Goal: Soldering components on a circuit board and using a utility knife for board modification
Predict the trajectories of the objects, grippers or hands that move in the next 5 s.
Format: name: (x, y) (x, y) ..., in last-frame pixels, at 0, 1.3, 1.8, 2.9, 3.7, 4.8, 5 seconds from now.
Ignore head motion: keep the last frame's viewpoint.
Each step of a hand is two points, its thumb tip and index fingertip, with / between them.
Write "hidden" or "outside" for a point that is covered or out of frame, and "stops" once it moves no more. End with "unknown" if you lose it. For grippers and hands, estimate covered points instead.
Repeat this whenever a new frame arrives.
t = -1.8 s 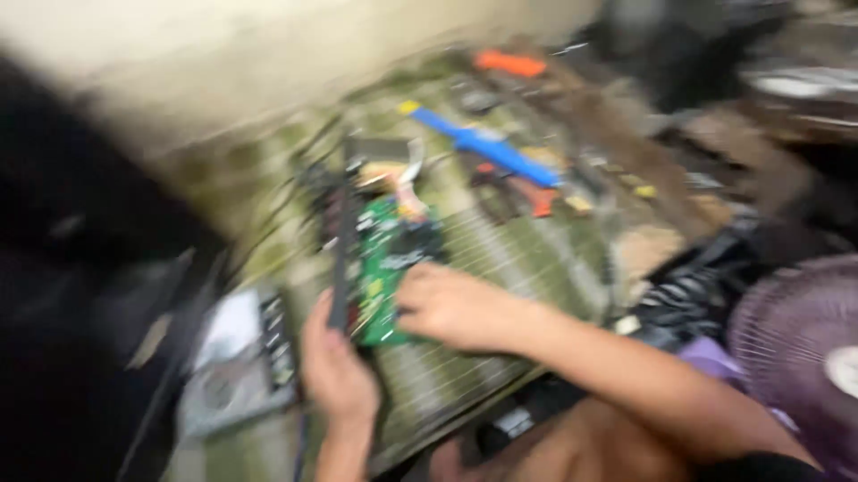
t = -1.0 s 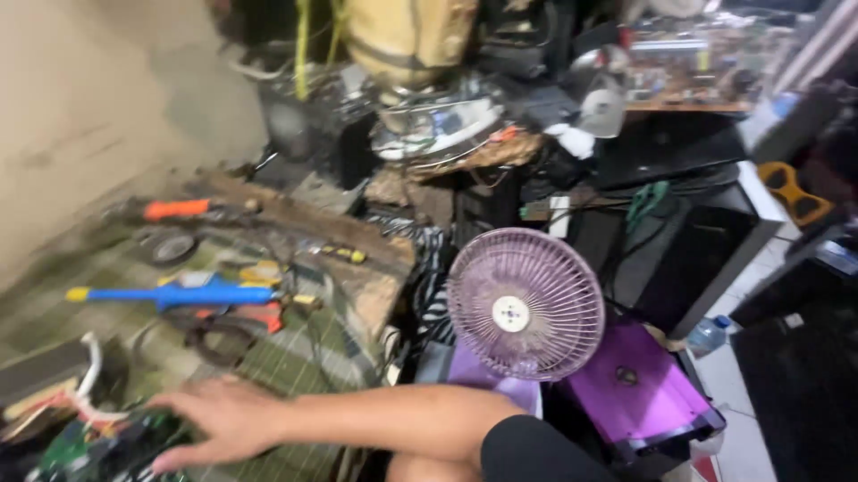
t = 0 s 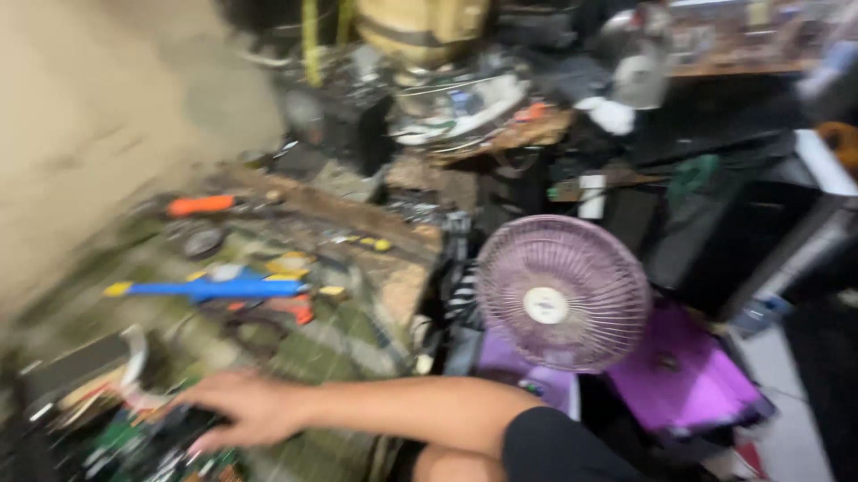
green circuit board assembly with black panel and transformer: (123, 439) (119, 451) (62, 466) outside stops
right hand: (200, 444)/(173, 402) outside outside (73, 463)/(13, 439) (82, 457)/(28, 450) (71, 463)/(31, 452) (67, 465)/(28, 458)

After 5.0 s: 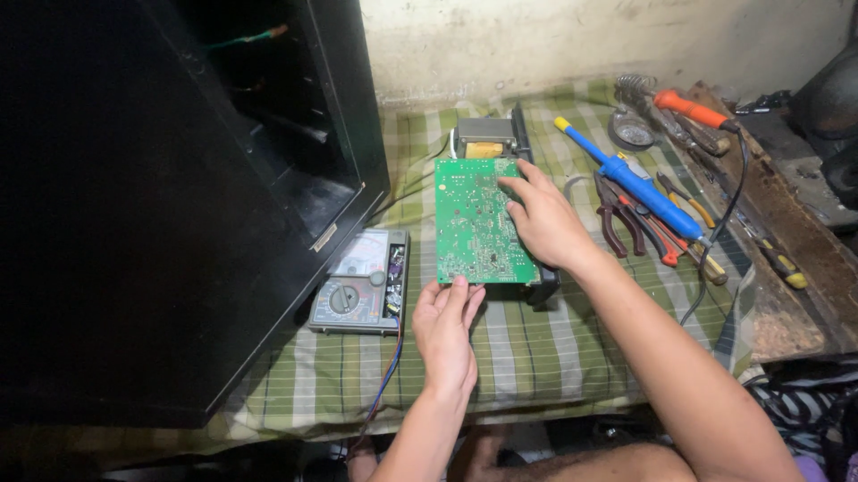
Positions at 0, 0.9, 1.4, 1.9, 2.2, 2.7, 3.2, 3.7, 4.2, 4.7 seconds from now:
orange soldering iron: (677, 103) hidden hidden (665, 98) (551, 153) (547, 164) (686, 81) (609, 136) (568, 171) (559, 181)
orange spool of solder wire: hidden hidden hidden outside (465, 239) (463, 224) (410, 196) (394, 238) (387, 245) (399, 253)
left hand: (461, 280)/(455, 273) (97, 438)/(112, 423) (71, 468)/(47, 458) (326, 442)/(348, 477) (461, 239)/(463, 228) (489, 215)/(485, 191) (403, 189)/(430, 156) (405, 211)/(415, 210) (402, 220)/(410, 223) (416, 233)/(416, 241)

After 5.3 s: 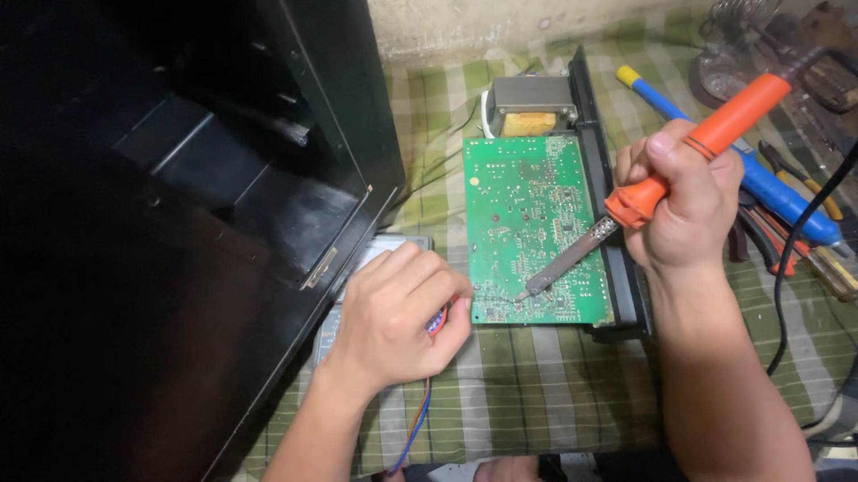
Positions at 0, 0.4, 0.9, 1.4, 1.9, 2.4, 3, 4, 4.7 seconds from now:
orange soldering iron: (653, 190) (654, 199) (655, 205) (655, 209) (660, 216) (659, 213) (658, 212) (652, 191) (658, 201)
orange spool of solder wire: (436, 319) (438, 320) (439, 320) (441, 323) (443, 323) (445, 323) (442, 323) (448, 385) (468, 377)
left hand: (455, 286)/(455, 300) (459, 288)/(458, 302) (462, 287)/(460, 302) (463, 288)/(462, 302) (465, 288)/(465, 303) (467, 290)/(467, 304) (466, 292)/(466, 304) (469, 361)/(459, 370) (488, 358)/(480, 369)
right hand: (655, 141)/(650, 169) (655, 149)/(651, 176) (660, 156)/(659, 179) (662, 161)/(663, 183) (672, 167)/(677, 196) (668, 164)/(672, 188) (661, 165)/(673, 204) (662, 146)/(663, 172) (666, 151)/(665, 178)

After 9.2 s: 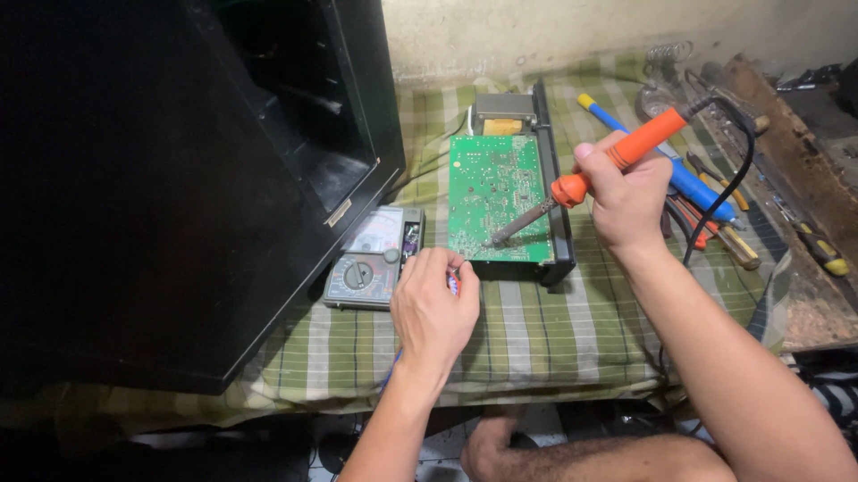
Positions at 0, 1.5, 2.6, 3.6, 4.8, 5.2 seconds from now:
orange soldering iron: (582, 182) (587, 182) (589, 182) (583, 183) (770, 64) (680, 104)
orange spool of solder wire: (453, 281) (458, 282) (457, 281) (456, 281) (384, 259) (411, 210)
left hand: (462, 266)/(457, 272) (467, 267)/(464, 272) (467, 267)/(460, 271) (468, 265)/(462, 269) (387, 227)/(382, 231) (427, 193)/(424, 196)
right hand: (584, 147)/(585, 167) (587, 146)/(589, 165) (587, 145)/(588, 166) (585, 146)/(587, 167) (776, 65)/(756, 67) (716, 75)/(682, 99)

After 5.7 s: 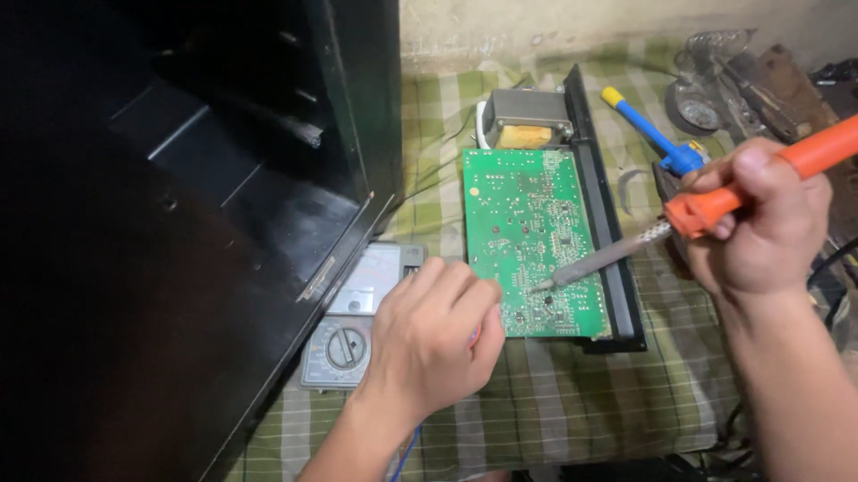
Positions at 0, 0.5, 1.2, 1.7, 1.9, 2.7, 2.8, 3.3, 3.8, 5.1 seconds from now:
orange soldering iron: (715, 204) (681, 224) (671, 226) (677, 222) (679, 222) (669, 232) (669, 231) (682, 227) (674, 233) (671, 238)
left hand: (485, 296)/(483, 309) (491, 302)/(488, 314) (489, 303)/(488, 314) (490, 305)/(489, 315) (490, 306)/(489, 314) (492, 306)/(488, 314) (491, 306)/(489, 314) (491, 306)/(490, 313) (497, 322)/(492, 334) (498, 319)/(494, 330)
right hand: (746, 161)/(729, 179) (697, 182)/(679, 206) (681, 186)/(674, 210) (688, 181)/(673, 202) (693, 180)/(674, 202) (680, 193)/(668, 211) (679, 194)/(666, 212) (697, 183)/(682, 207) (687, 193)/(674, 211) (683, 199)/(670, 219)

